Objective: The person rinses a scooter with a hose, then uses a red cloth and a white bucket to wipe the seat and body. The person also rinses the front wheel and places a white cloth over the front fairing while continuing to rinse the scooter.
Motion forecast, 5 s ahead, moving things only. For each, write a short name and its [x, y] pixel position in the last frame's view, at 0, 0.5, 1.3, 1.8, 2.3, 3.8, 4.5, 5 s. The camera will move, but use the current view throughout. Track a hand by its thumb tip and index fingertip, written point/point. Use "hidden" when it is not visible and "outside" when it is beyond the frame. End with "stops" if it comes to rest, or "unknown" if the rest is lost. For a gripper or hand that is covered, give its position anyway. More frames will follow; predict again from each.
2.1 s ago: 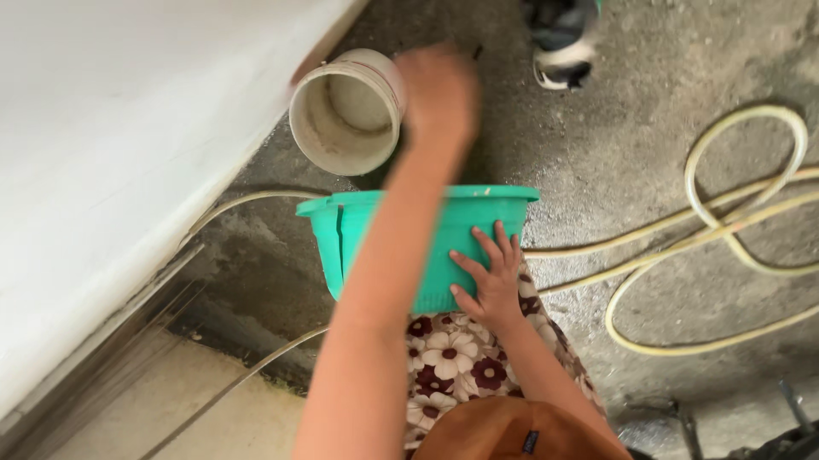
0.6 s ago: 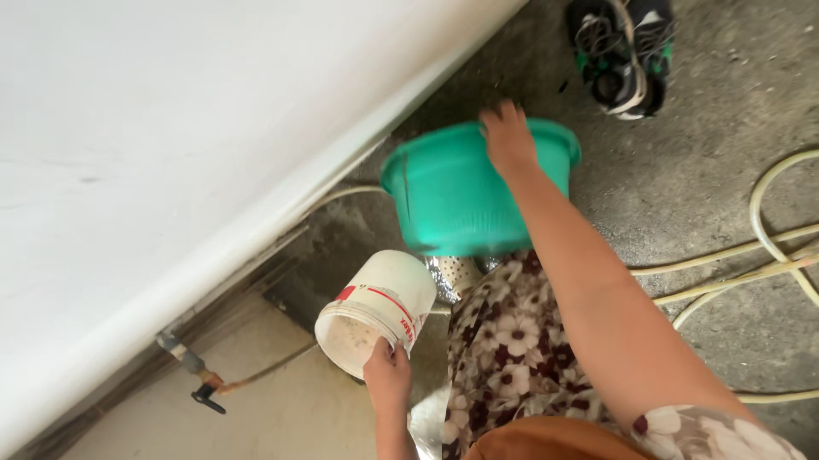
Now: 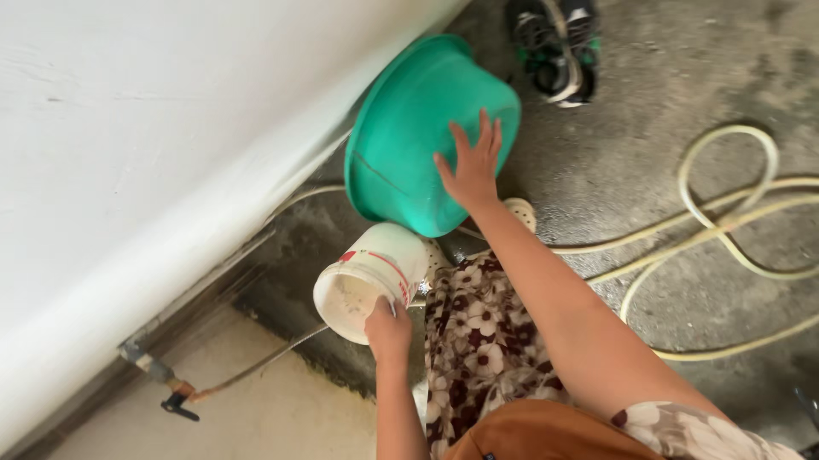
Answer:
white plastic bucket: [371, 281] [537, 335] [634, 427] [594, 368] [595, 367] [595, 394] stops
green plastic basin: [429, 134] [405, 138] [405, 138] [405, 138] [405, 138] [405, 138] hidden hidden
pale yellow water hose: [710, 230] [710, 230] [710, 230] [710, 230] [477, 235] outside outside outside
left hand: [398, 301]/[392, 310] [518, 401]/[513, 398] [473, 422]/[475, 419] [473, 345]/[478, 350] [505, 260]/[510, 244] outside outside outside
right hand: [438, 157]/[452, 126] [566, 368]/[579, 340] [630, 453]/[613, 445] [579, 381]/[578, 367] [577, 398]/[592, 397] outside outside outside

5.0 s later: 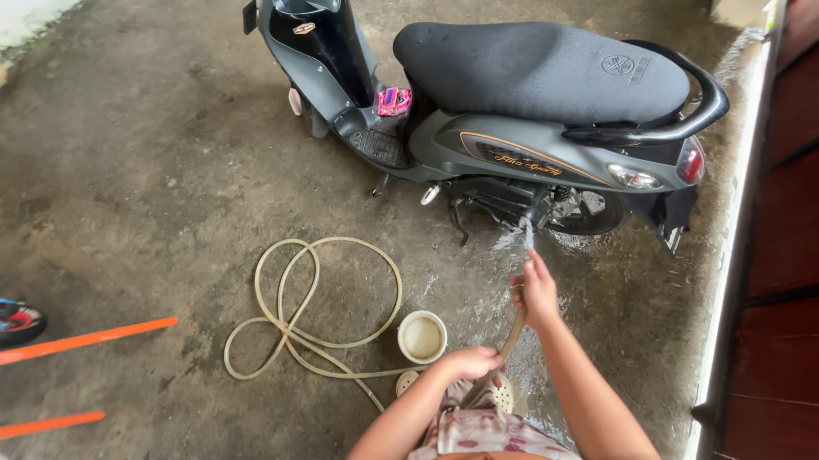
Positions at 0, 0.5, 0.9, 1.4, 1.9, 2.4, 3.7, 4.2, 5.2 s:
pale yellow water hose: [511, 340] [445, 339] [476, 332] [503, 335] [536, 332] [535, 340] [486, 336] [473, 335] [594, 336]
left hand: [501, 357]/[503, 371] [435, 320]/[439, 317] [433, 302]/[438, 299] [461, 303]/[465, 300] [460, 305]/[464, 301] [454, 306]/[458, 304] [435, 311]/[439, 307] [424, 311]/[428, 306] [541, 223]/[549, 218]
right hand: [527, 265]/[527, 251] [483, 262]/[483, 252] [524, 265]/[521, 257] [530, 272]/[534, 265] [580, 282]/[584, 278] [572, 293]/[571, 291] [492, 263]/[492, 258] [472, 262]/[472, 257] [569, 256]/[564, 237]

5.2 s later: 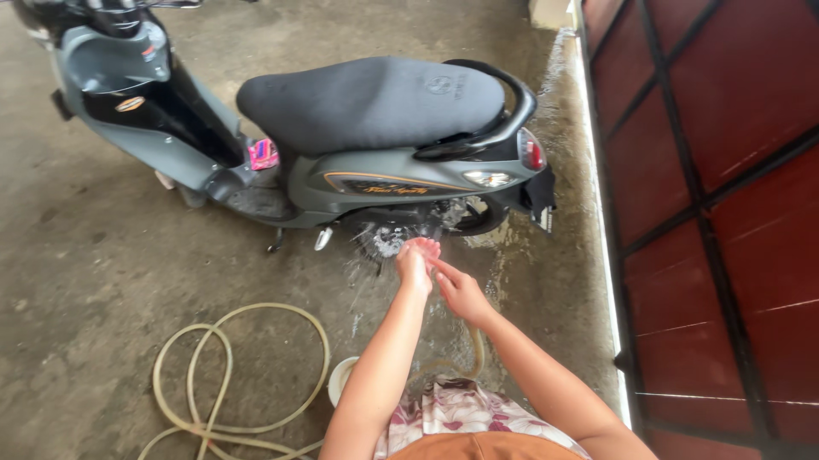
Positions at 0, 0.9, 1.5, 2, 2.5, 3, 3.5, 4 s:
pale yellow water hose: [476, 348] [476, 250] [456, 227] [477, 270] [445, 328] [381, 332] [291, 293] [236, 257]
left hand: [417, 247]/[422, 240] [396, 214]/[394, 215] [419, 225]/[421, 218] [416, 282]/[415, 277] [398, 302]/[399, 296] [405, 388]/[399, 391] [185, 338]/[197, 356] [121, 272]/[128, 288]
right hand: [439, 275]/[431, 258] [508, 175]/[507, 169] [421, 181]/[411, 180] [447, 218]/[441, 219] [406, 269]/[397, 264] [356, 234]/[346, 232] [340, 213]/[334, 210] [307, 200]/[300, 198]

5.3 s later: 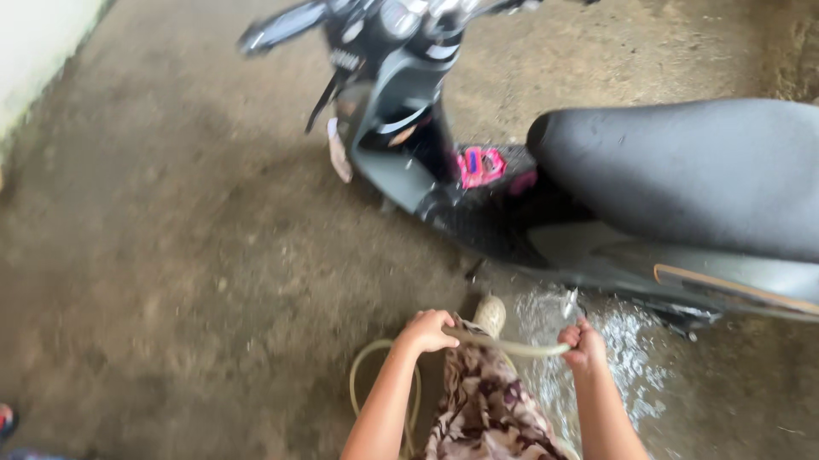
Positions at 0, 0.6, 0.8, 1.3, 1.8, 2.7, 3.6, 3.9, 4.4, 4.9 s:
pale yellow water hose: [509, 346] [482, 261] [479, 252] [458, 283] [465, 271] hidden [457, 252] [450, 233] [452, 229] [446, 208]
pink detergent packet with scrub brush: [480, 166] [480, 166] [480, 166] [483, 176] [479, 123] [667, 116] [682, 117] stops
left hand: [452, 343]/[447, 324] [474, 206]/[475, 211] [477, 189]/[472, 187] [482, 187]/[472, 188] [474, 136]/[474, 134] [629, 118]/[600, 91] [397, 200]/[399, 195] [375, 193]/[378, 191] [378, 192]/[382, 190] [383, 178]/[389, 174]
right hand: [577, 313]/[579, 317] [518, 218]/[514, 219] [515, 225]/[517, 227] [500, 268]/[498, 276] [520, 254]/[528, 257] [549, 222]/[550, 218] [488, 182]/[484, 181] [467, 166]/[464, 164] [486, 165]/[486, 162] [455, 140]/[452, 138]

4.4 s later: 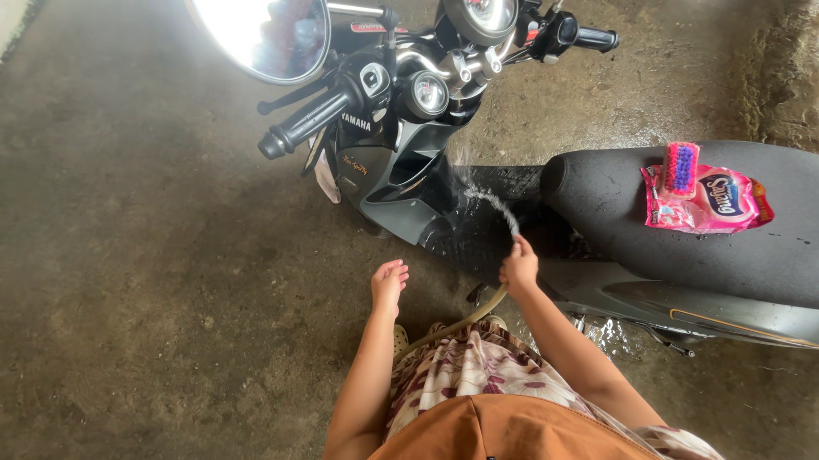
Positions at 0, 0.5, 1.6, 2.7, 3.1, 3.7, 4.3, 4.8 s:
pale yellow water hose: [484, 309] [487, 306] [403, 334] [431, 457] [426, 432] [373, 447] [264, 401] [284, 383]
left hand: [401, 267]/[402, 262] [408, 258]/[412, 251] [370, 277]/[375, 270] [369, 363]/[376, 358] [322, 392]/[327, 385] [298, 380]/[305, 378] [195, 354]/[205, 348] [209, 309]/[216, 307]
right hand: [515, 243]/[513, 235] [493, 233]/[486, 225] [409, 252]/[404, 243] [503, 424]/[503, 422] [497, 400]/[501, 400] [414, 396]/[423, 395] [292, 337]/[304, 332] [304, 318]/[315, 314]

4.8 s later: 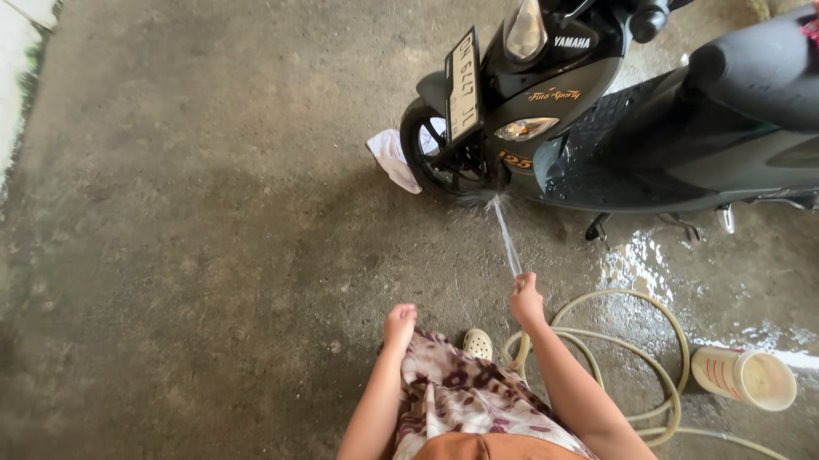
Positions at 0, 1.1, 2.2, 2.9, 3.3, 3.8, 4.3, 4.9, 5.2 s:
pale yellow water hose: [523, 351] [448, 285] [427, 249] [457, 285] [442, 275] [444, 253] [438, 254] [451, 255] [453, 256]
left hand: [414, 307]/[417, 305] [462, 201]/[465, 193] [426, 157]/[428, 150] [469, 199]/[474, 202] [475, 188]/[481, 200] [467, 189]/[473, 201] [462, 187]/[468, 199] [459, 175]/[465, 180] [467, 172]/[474, 175]
right hand: [515, 284]/[521, 278] [459, 244]/[464, 239] [424, 196]/[429, 190] [448, 230]/[456, 227] [474, 210]/[481, 208] [477, 222]/[484, 222] [470, 224]/[476, 221] [484, 215]/[490, 213] [487, 221]/[491, 218]

